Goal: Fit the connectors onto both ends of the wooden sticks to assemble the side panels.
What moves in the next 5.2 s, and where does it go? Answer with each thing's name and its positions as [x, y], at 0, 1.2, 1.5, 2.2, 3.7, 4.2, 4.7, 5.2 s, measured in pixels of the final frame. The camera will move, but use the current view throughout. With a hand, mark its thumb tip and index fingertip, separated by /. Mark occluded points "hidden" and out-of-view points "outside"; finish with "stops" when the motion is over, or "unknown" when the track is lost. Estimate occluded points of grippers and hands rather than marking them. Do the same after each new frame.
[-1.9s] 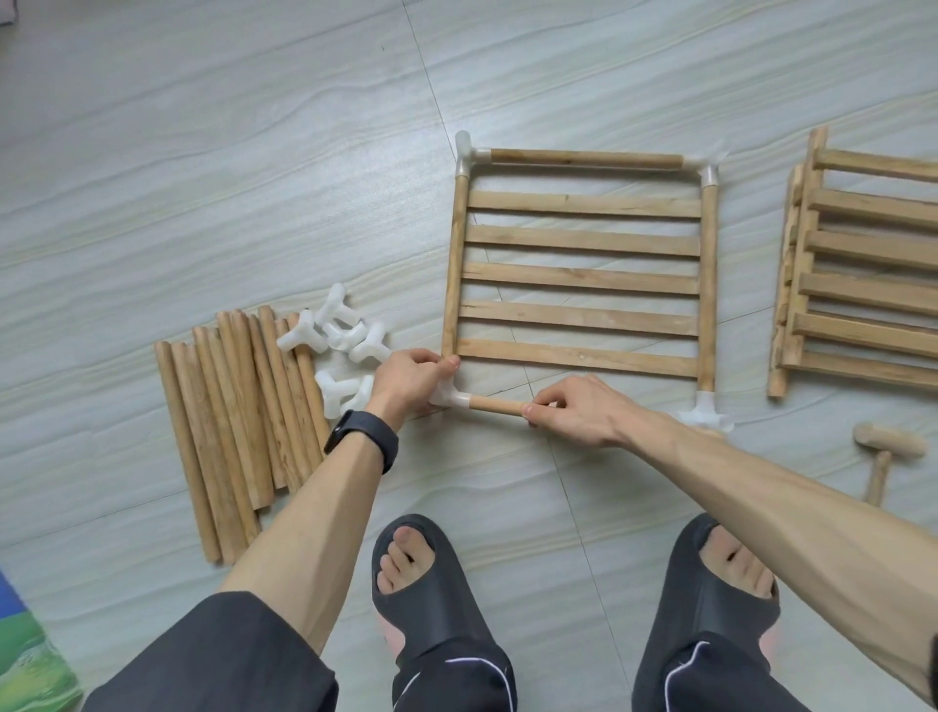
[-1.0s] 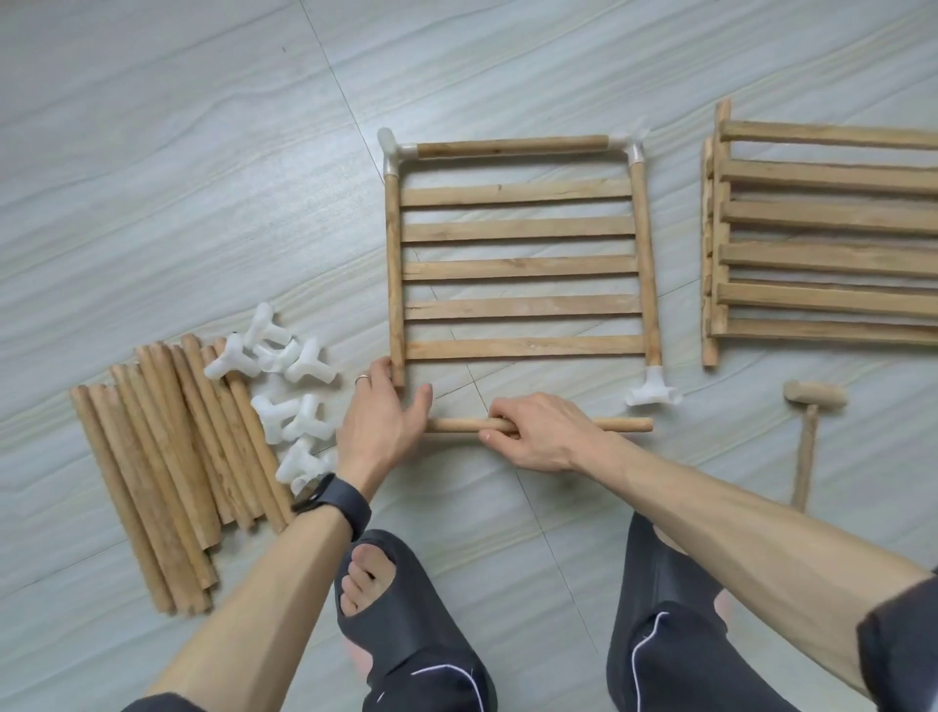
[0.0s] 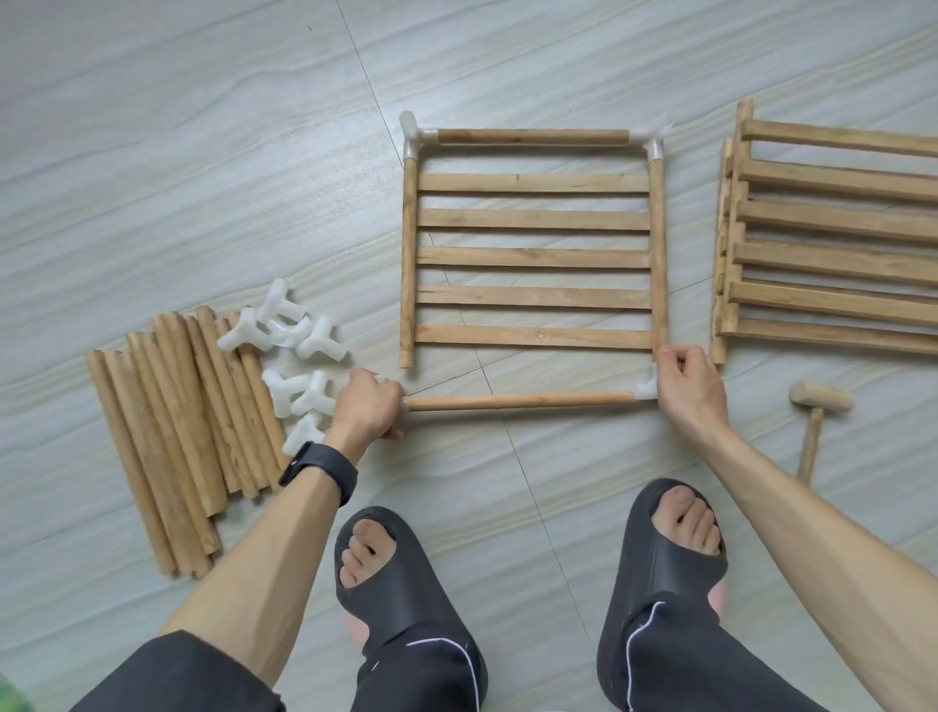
slatted wooden shelf panel: [533, 257] [532, 259] [529, 261] [527, 276] [519, 243] [551, 218] [608, 200] [631, 236]
wooden crossbar stick: [520, 401] [524, 400] [526, 399] [525, 413] [510, 395] [601, 385] [668, 386] outside
white plastic corner connector: [390, 396] hidden hidden [388, 412] [387, 381] [486, 386] [548, 322] hidden
left hand: [390, 390]/[391, 398] [388, 398]/[383, 399] [392, 395]/[394, 402] [381, 338]/[398, 384] [372, 277]/[385, 343] [457, 287]/[499, 348] [528, 250]/[533, 315] outside
right hand: [663, 347]/[660, 361] [645, 361]/[666, 358] [645, 365]/[668, 360] [637, 366]/[649, 378] [608, 372]/[651, 351] [454, 389]/[489, 406] [502, 310]/[502, 359] unknown

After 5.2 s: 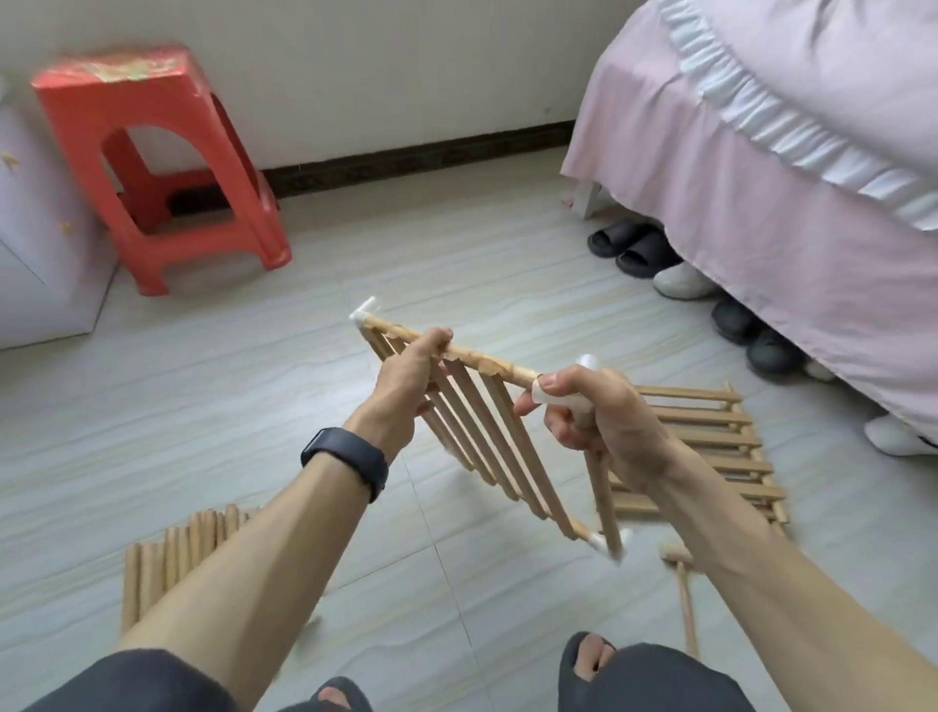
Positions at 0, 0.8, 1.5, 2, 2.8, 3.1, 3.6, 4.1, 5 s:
slatted wooden shelf panel: [476, 426] [296, 399] [276, 414] [312, 398] [324, 383] [318, 378] [379, 407] [400, 410] [461, 477]
wooden crossbar stick: [599, 484] [501, 461] [452, 484] [501, 463] [537, 446] [539, 455] [561, 456] [558, 460] [474, 432]
white plastic corner connector: [564, 388] [495, 266] [500, 324] [523, 292] [552, 281] [567, 284] [528, 297] [469, 285] [606, 415]
left hand: [451, 332]/[453, 355] [173, 193]/[230, 275] [201, 206]/[224, 266] [214, 214]/[250, 263] [219, 230]/[273, 259] [238, 224]/[289, 254] [285, 262]/[322, 292] [284, 283]/[312, 306] [347, 402]/[355, 427]
right hand: [544, 383]/[517, 414] [464, 245]/[479, 313] [447, 280]/[431, 311] [470, 272]/[463, 288] [499, 262]/[470, 296] [512, 262]/[487, 286] [518, 230]/[457, 323] [442, 310]/[447, 371] [464, 382]/[476, 384]

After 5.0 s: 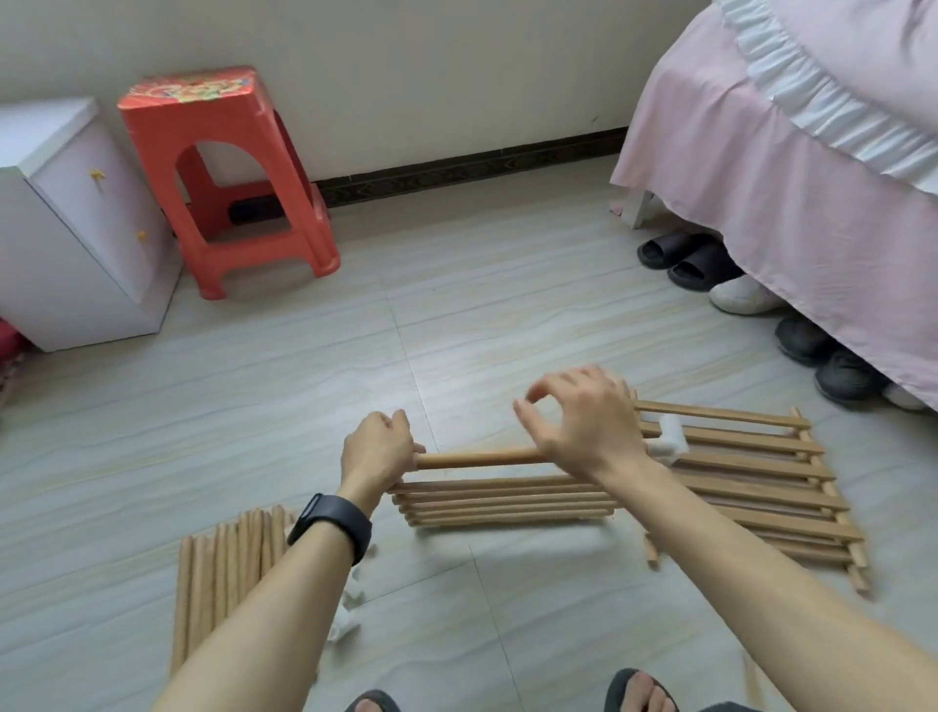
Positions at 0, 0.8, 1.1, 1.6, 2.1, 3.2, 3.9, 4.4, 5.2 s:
slatted wooden shelf panel: [510, 499] [520, 484] [502, 457] [493, 471] [498, 507] stops
wooden crossbar stick: [528, 455] [527, 434] [508, 467] [503, 554] [511, 599] stops
white plastic corner connector: [667, 442] [631, 465] [619, 472] [603, 520] [589, 562] stops
left hand: [396, 415]/[403, 441] [394, 436]/[401, 445] [396, 450]/[404, 449] [429, 548]/[423, 532] [436, 547]/[449, 534] [456, 600]/[444, 539] [355, 533]/[350, 518] [307, 579]/[287, 581] [305, 581]/[303, 589]
right hand: [518, 402]/[528, 403] [633, 419]/[628, 435] [604, 455]/[600, 470] [586, 548]/[591, 534] [570, 569]/[553, 522] [568, 596]/[543, 548] [459, 558]/[468, 539] [468, 585]/[438, 533] [473, 590]/[440, 534]

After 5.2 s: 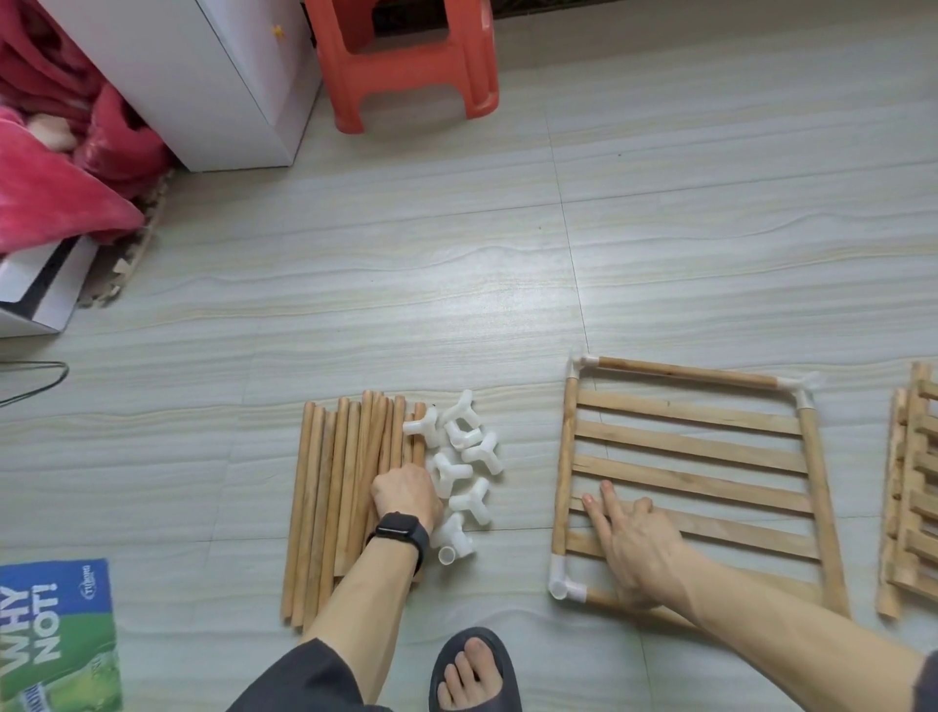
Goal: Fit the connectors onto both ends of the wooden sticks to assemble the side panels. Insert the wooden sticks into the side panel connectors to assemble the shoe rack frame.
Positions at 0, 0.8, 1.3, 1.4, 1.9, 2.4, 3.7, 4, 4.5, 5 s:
round wooden stick: [406, 477] [402, 431] [677, 363] [684, 359] [641, 356] [585, 323] [581, 334] stops
round wooden stick: [419, 503] [419, 503] [419, 503] [419, 503] [419, 503] [419, 503] [419, 503] [417, 516] [498, 484] [855, 493]
left hand: [423, 486]/[420, 495] [409, 435]/[393, 443] [604, 445]/[588, 391] [586, 443]/[572, 386] [574, 489]/[561, 437] [574, 487]/[560, 437] [410, 496]/[385, 502] [409, 504]/[395, 488] [498, 484]/[479, 484] [721, 505]/[702, 456]
right hand: [618, 566]/[585, 485] [583, 560]/[595, 501] [713, 311]/[711, 355] [718, 313]/[720, 349] [663, 332]/[666, 345] [576, 292]/[594, 298] [635, 587]/[628, 519] [632, 594]/[630, 520] [600, 541]/[615, 496] [875, 445]/[831, 486]

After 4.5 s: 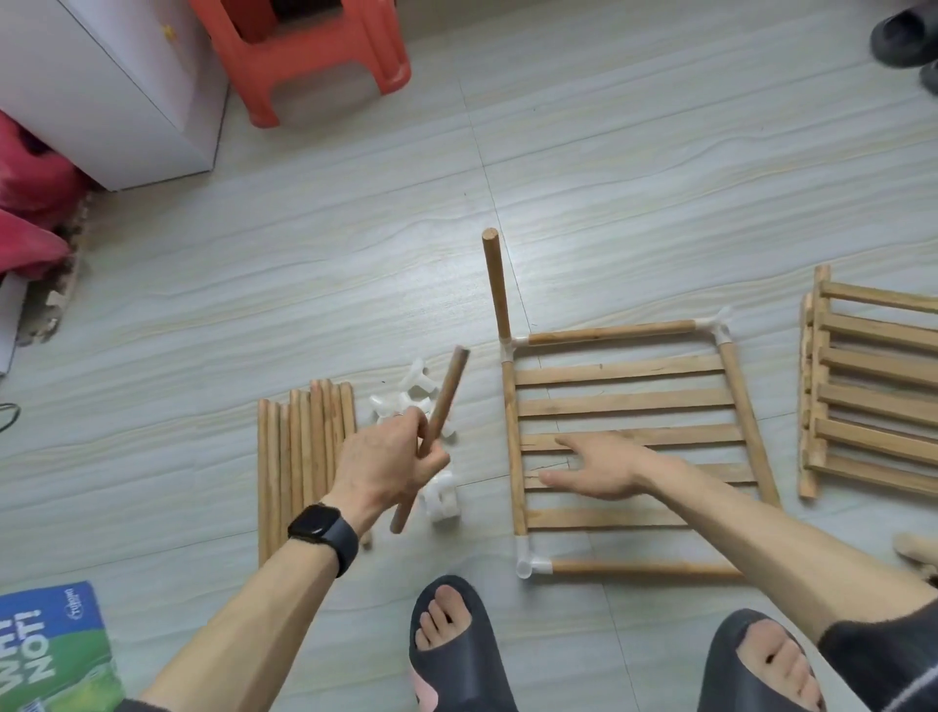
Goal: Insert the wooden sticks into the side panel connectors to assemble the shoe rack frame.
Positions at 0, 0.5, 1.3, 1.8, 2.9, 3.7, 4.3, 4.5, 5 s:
round wooden stick: [429, 437] [720, 390] [820, 280] [783, 242] [770, 183] stops
round wooden stick: hidden [353, 462] [353, 462] [353, 462] [353, 462] [353, 462] [358, 444] [382, 383] [613, 381]
left hand: [439, 440]/[421, 443] [645, 424]/[628, 384] [608, 473]/[600, 385] [608, 473]/[601, 384] [583, 385]/[569, 342] [352, 472]/[336, 469] [362, 463]/[354, 478] [385, 412]/[383, 420] [536, 467]/[520, 430]
right hand: [539, 476]/[556, 435] [749, 341]/[728, 387] [841, 244]/[835, 291] [797, 202]/[794, 238] [600, 484]/[600, 424] [630, 474]/[570, 434] [649, 480]/[598, 452] [619, 478]/[607, 456] [613, 349]/[605, 385]

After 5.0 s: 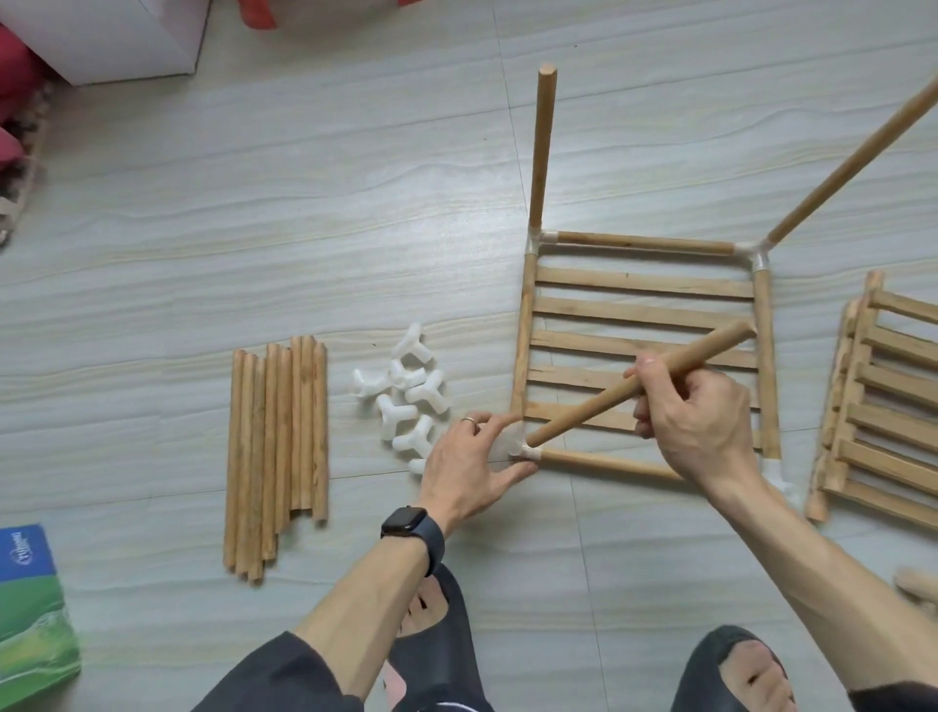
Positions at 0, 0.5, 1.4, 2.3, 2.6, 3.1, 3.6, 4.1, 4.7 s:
round wooden stick: [639, 385] [598, 407] [532, 473] [535, 452] stops
round wooden stick: [321, 432] [321, 432] [321, 432] [321, 432] [336, 402] [785, 218] outside outside outside
left hand: [534, 461]/[520, 417] [526, 452]/[531, 424] [518, 451]/[529, 423] [329, 472]/[305, 466] [344, 440]/[339, 466] [677, 276]/[650, 263] [728, 464]/[728, 435] [656, 458]/[694, 451] [660, 459]/[696, 448]
right hand: [648, 349]/[629, 387] [594, 381]/[587, 406] [509, 471]/[514, 456] [581, 506]/[588, 434] [585, 505]/[593, 436] [812, 341]/[750, 321] outside outside outside

